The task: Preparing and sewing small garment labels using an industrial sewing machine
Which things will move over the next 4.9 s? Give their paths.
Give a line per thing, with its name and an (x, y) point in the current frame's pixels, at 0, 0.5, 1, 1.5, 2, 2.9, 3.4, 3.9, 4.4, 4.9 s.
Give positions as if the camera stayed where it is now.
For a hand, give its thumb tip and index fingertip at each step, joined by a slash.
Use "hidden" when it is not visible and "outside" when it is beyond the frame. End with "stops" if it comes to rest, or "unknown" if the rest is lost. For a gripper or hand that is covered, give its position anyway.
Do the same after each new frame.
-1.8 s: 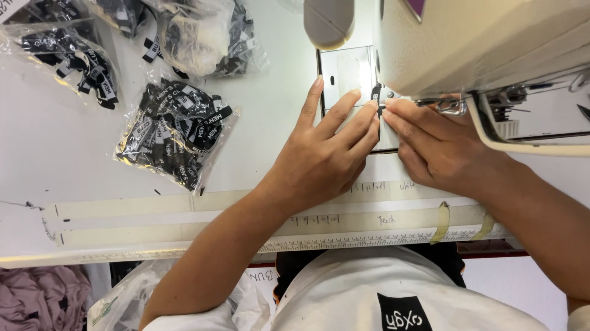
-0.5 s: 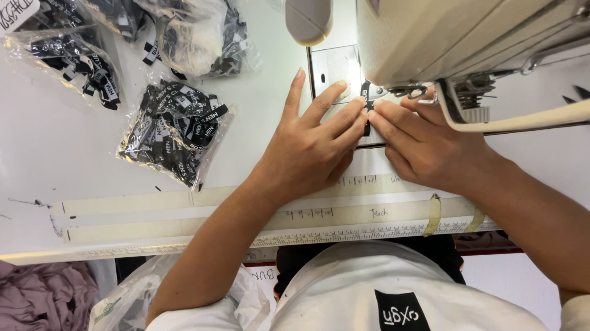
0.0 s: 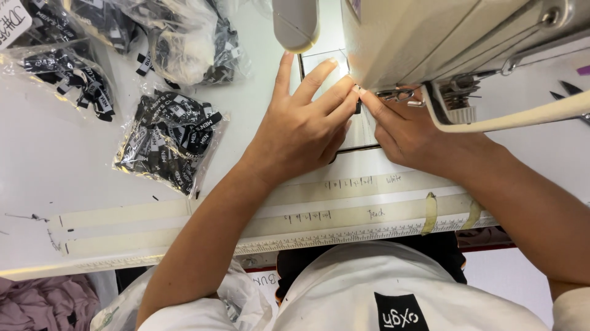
left hand: (343, 111)/(353, 96) (341, 116)/(353, 95) (342, 122)/(353, 99) (342, 118)/(352, 99) (337, 114)/(350, 98) (340, 114)/(354, 93) (340, 112)/(356, 91) (342, 112)/(355, 94) (343, 111)/(339, 110) (351, 114)/(341, 112)
right hand: (387, 120)/(365, 92) (383, 120)/(363, 94) (380, 113)/(364, 90) (382, 112)/(363, 90) (382, 115)/(365, 89) (386, 113)/(366, 92) (386, 113)/(368, 92) (383, 117)/(364, 90) (429, 98)/(395, 110) (389, 113)/(382, 103)

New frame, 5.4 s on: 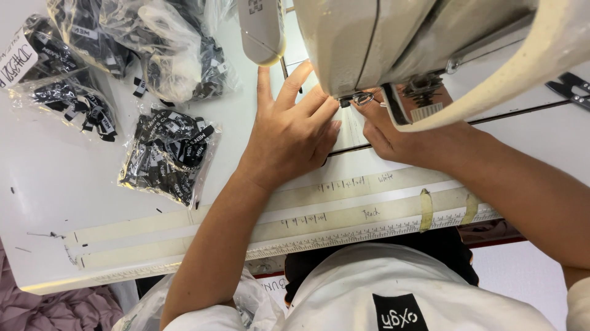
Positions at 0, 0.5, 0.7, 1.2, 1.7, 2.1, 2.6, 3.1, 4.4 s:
black woven brand label with size tab: (345, 102) (342, 100) (342, 98) (345, 102) (335, 97) (339, 122) (341, 136) (327, 117) (326, 112)
left hand: (335, 116)/(324, 116) (327, 115)/(323, 113) (327, 114)/(325, 111) (325, 115)/(330, 108) (308, 105)/(314, 95) (323, 135)/(324, 136) (327, 145)/(335, 140) (325, 126)/(333, 125) (314, 118)/(320, 125)
right hand: (374, 113)/(360, 98) (383, 106)/(377, 90) (388, 95)/(382, 80) (383, 87)/(381, 71) (352, 131)/(359, 124) (355, 144)/(353, 120) (349, 136)/(345, 143) (341, 106)/(341, 113) (341, 108)/(339, 119)

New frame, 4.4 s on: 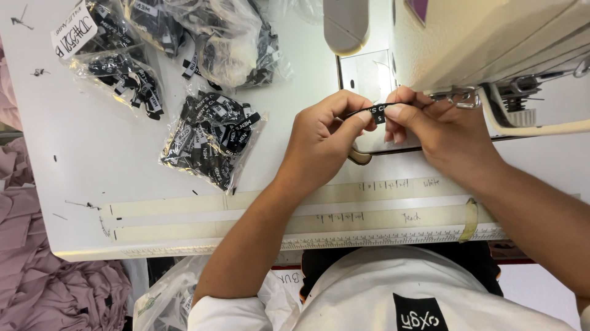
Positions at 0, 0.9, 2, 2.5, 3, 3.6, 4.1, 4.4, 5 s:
black woven brand label with size tab: (378, 111) (377, 110) (377, 110) (404, 148) (397, 129) (377, 115) (371, 105) (370, 105) (378, 111)
black thread snips: outside outside outside outside outside (422, 117) (415, 114) (413, 111) (419, 117)
left hand: (367, 116)/(372, 124) (373, 120)/(373, 114) (372, 109)/(371, 118) (389, 147)/(401, 142) (392, 137)/(399, 123) (382, 124)/(379, 116) (365, 108)/(368, 117) (368, 109)/(372, 118) (382, 121)/(383, 129)
right hand: (392, 108)/(388, 120) (391, 107)/(384, 117) (386, 112)/(383, 114) (418, 144)/(411, 153) outside (394, 108)/(400, 123) (404, 118)/(407, 115) (404, 115)/(409, 119) (404, 117)/(406, 130)

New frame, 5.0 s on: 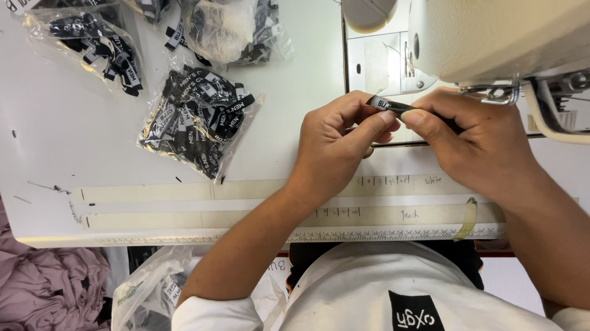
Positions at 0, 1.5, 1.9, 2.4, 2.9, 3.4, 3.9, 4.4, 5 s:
black woven brand label with size tab: (386, 105) (387, 109) (385, 106) (385, 107) (384, 107) (385, 110) (380, 124) (419, 210) (422, 184)
black thread snips: (430, 115) (430, 115) (430, 113) (431, 114) (431, 113) (428, 117) outside outside outside
left hand: (389, 117)/(389, 125) (387, 117)/(387, 126) (386, 114)/(384, 121) (385, 115)/(386, 118) (385, 115)/(386, 120) (391, 121)/(396, 123) (369, 131)/(383, 109) (418, 221)/(424, 200) (409, 190)/(408, 195)
right hand: (411, 113)/(411, 126) (412, 116)/(414, 126) (412, 115)/(411, 127) (414, 118)/(411, 124) (413, 116)/(411, 126) (409, 116)/(417, 137) (582, 106)/(589, 111) (441, 211)/(442, 217) (426, 185)/(423, 174)

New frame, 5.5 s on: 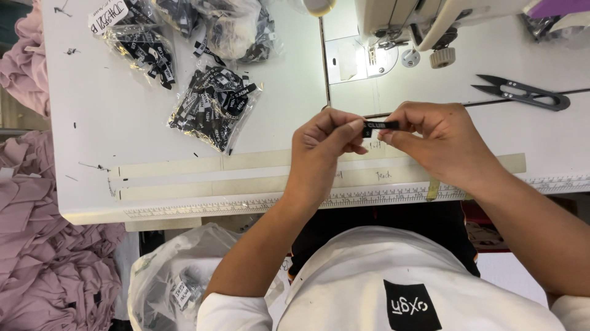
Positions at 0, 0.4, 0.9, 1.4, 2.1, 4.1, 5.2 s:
black woven brand label with size tab: (374, 126) (367, 126) (408, 115) (420, 122) (421, 131) hidden hidden
black thread snips: (522, 93) (522, 93) (522, 93) (513, 92) (439, 150) (556, 61) (556, 61)
left hand: (357, 124)/(362, 126) (350, 123)/(355, 125) (398, 128)/(399, 116) (404, 147)/(410, 117) (404, 168)/(413, 127) (170, 87)/(172, 74) (370, 157)/(372, 140)
right hand: (380, 134)/(390, 145) (390, 143)/(387, 150) (419, 142)/(410, 149) (541, 94)/(526, 102) (429, 154)/(438, 138) (514, 92)/(516, 80) (378, 217)/(371, 206)

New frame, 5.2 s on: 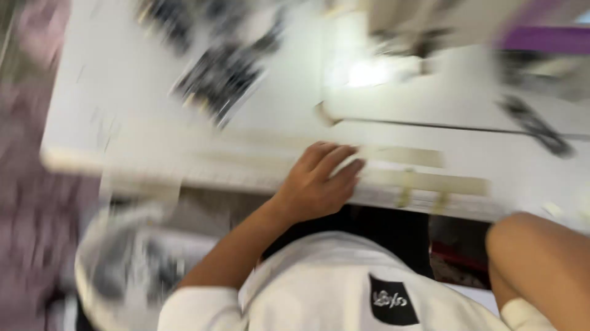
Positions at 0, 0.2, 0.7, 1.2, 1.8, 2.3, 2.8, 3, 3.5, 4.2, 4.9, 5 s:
black woven brand label strip: hidden hidden hidden hidden hidden (259, 83) (383, 109) (427, 145) (457, 191) (432, 165) (426, 170) (420, 173)
small black size tab: hidden hidden hidden hidden hidden hidden outside (566, 132) (478, 181) (444, 170) (433, 173) (428, 175)
left hand: (358, 178)/(362, 163) (268, 185)/(269, 172) (257, 95)/(252, 94) unknown
right hand: (350, 212)/(346, 205) (301, 227)/(307, 225) outside (475, 170)/(477, 194) (509, 171)/(500, 180) (542, 115)/(546, 118) outside (571, 143)/(571, 142) (486, 190)/(485, 186) (448, 172)/(444, 173) (443, 177)/(440, 180) (440, 179)/(439, 184)

